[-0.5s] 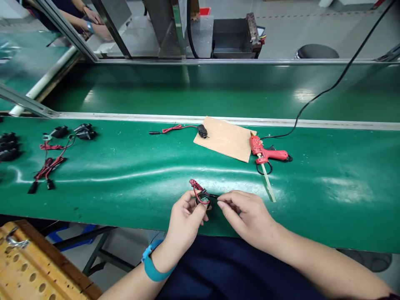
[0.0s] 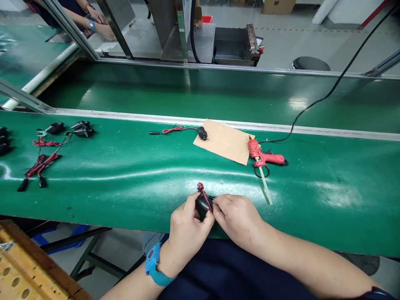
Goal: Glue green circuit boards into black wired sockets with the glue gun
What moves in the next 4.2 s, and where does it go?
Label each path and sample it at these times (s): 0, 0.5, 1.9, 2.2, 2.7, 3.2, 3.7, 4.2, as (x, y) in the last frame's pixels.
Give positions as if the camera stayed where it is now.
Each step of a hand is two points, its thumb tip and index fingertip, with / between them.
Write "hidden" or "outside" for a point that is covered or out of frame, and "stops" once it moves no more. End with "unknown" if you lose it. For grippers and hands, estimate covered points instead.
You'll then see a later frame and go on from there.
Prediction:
black socket with red and black wires: (202, 205) (195, 202) (125, 224) (72, 287) outside hidden outside outside
left hand: (206, 209)/(204, 198) (199, 206)/(198, 196) (141, 218)/(142, 212) (94, 271)/(103, 256) outside outside outside outside
right hand: (216, 205)/(215, 209) (215, 213)/(213, 214) (171, 217)/(170, 221) (137, 243)/(129, 246) outside outside (101, 267)/(102, 258) (103, 266)/(105, 259)

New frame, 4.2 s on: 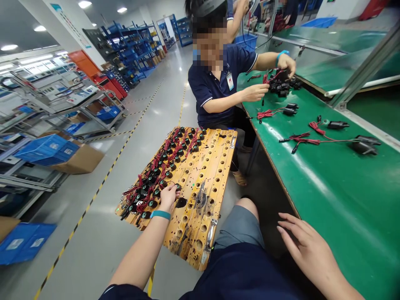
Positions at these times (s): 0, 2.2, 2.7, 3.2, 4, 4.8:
black socket with red and black wires: (177, 188) (193, 160) (193, 160) (193, 160) hidden hidden
black socket with red and black wires: (364, 147) (364, 147) (380, 175) outside outside outside
left hand: (176, 183)/(176, 183) (286, 177)/(288, 176) (377, 159)/(382, 150) outside unknown
right hand: (280, 230)/(277, 224) outside unknown

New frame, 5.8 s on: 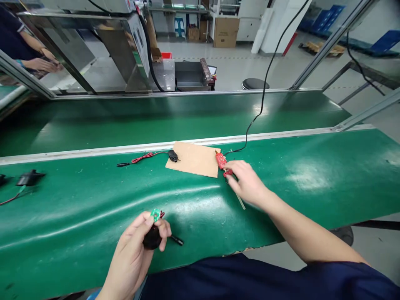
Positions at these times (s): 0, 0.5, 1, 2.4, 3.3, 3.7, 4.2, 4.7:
black socket with red and black wires: (152, 237) (203, 178) (201, 175) (199, 182) (203, 179) (204, 178) (200, 184) (189, 216)
red hot glue gun: (224, 165) (226, 168) (234, 172) (230, 196) (231, 197) (229, 197) (233, 176) (231, 169)
left hand: (156, 215)/(160, 227) (210, 173)/(208, 178) (204, 169)/(206, 176) (203, 177)/(206, 186) (201, 185)/(203, 192) (201, 188)/(203, 193) (196, 188)/(200, 196) (189, 211)/(195, 224)
right hand: (228, 177)/(222, 171) (238, 169)/(228, 162) (237, 175)/(231, 166) (234, 195)/(225, 186) (239, 194)/(227, 189) (240, 194)/(226, 187) (242, 176)/(232, 169) (206, 214)/(194, 199)

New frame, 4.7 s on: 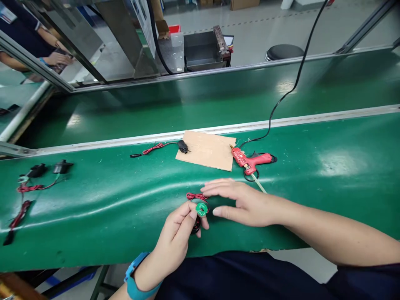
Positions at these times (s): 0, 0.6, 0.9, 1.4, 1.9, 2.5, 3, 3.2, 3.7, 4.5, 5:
black socket with red and black wires: (197, 222) (190, 240) (196, 239) (200, 237) (197, 237) (196, 236) (198, 232) (199, 230) (190, 225) (183, 231) (185, 227)
left hand: (198, 210)/(205, 223) (185, 223)/(200, 225) (195, 224)/(205, 223) (200, 228)/(206, 223) (201, 229)/(205, 225) (204, 231)/(202, 216) (200, 227)/(199, 212) (203, 226)/(204, 223) (195, 229)/(191, 214) (191, 226)/(178, 203) (194, 227)/(195, 220)
right hand: (218, 215)/(204, 198) (205, 237)/(206, 246) (207, 239)/(214, 246) (207, 239)/(213, 244) (204, 238)/(207, 246) (205, 246)/(196, 236) (204, 234)/(189, 215) (203, 233)/(190, 217) (202, 231)/(197, 227) (201, 234)/(207, 242) outside/(211, 273)

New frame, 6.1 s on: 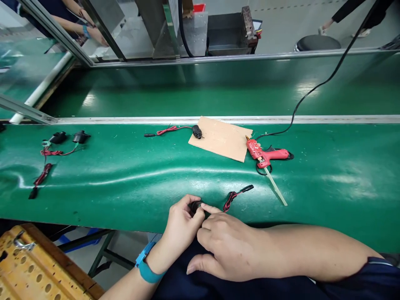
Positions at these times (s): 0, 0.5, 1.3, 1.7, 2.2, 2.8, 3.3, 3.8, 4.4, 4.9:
black socket with red and black wires: (196, 208) (195, 208) (110, 260) (83, 283) (101, 270) (81, 287) (87, 297) outside outside outside
left hand: (203, 208)/(202, 203) (201, 208)/(202, 203) (115, 253)/(125, 240) (80, 274)/(100, 259) (111, 263)/(115, 249) (104, 268)/(108, 254) (83, 293)/(98, 273) outside outside outside
right hand: (187, 280)/(201, 244) (189, 271)/(201, 243) (131, 280)/(133, 282) (123, 272)/(117, 281) (120, 251)/(140, 249) (65, 255)/(85, 239) (63, 277)/(85, 262) (108, 263)/(116, 249) (111, 262)/(116, 250) (110, 265)/(116, 252)

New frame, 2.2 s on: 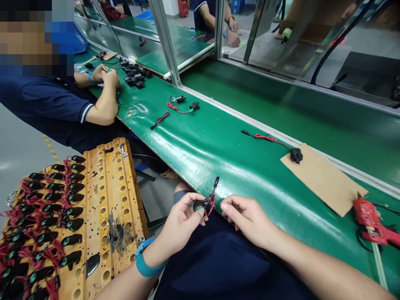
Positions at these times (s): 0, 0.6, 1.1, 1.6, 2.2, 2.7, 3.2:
black socket with red and black wires: (200, 208) (188, 209) (173, 217) outside (65, 290) (68, 284) (66, 286)
left hand: (207, 209)/(206, 200) (196, 207)/(194, 199) (174, 212)/(177, 206) outside (50, 290)/(58, 287) (63, 282)/(68, 281) outside
right hand: (222, 206)/(223, 215) (198, 182)/(197, 179) (174, 192)/(175, 192) (183, 204)/(184, 197) (183, 205)/(184, 198) stops

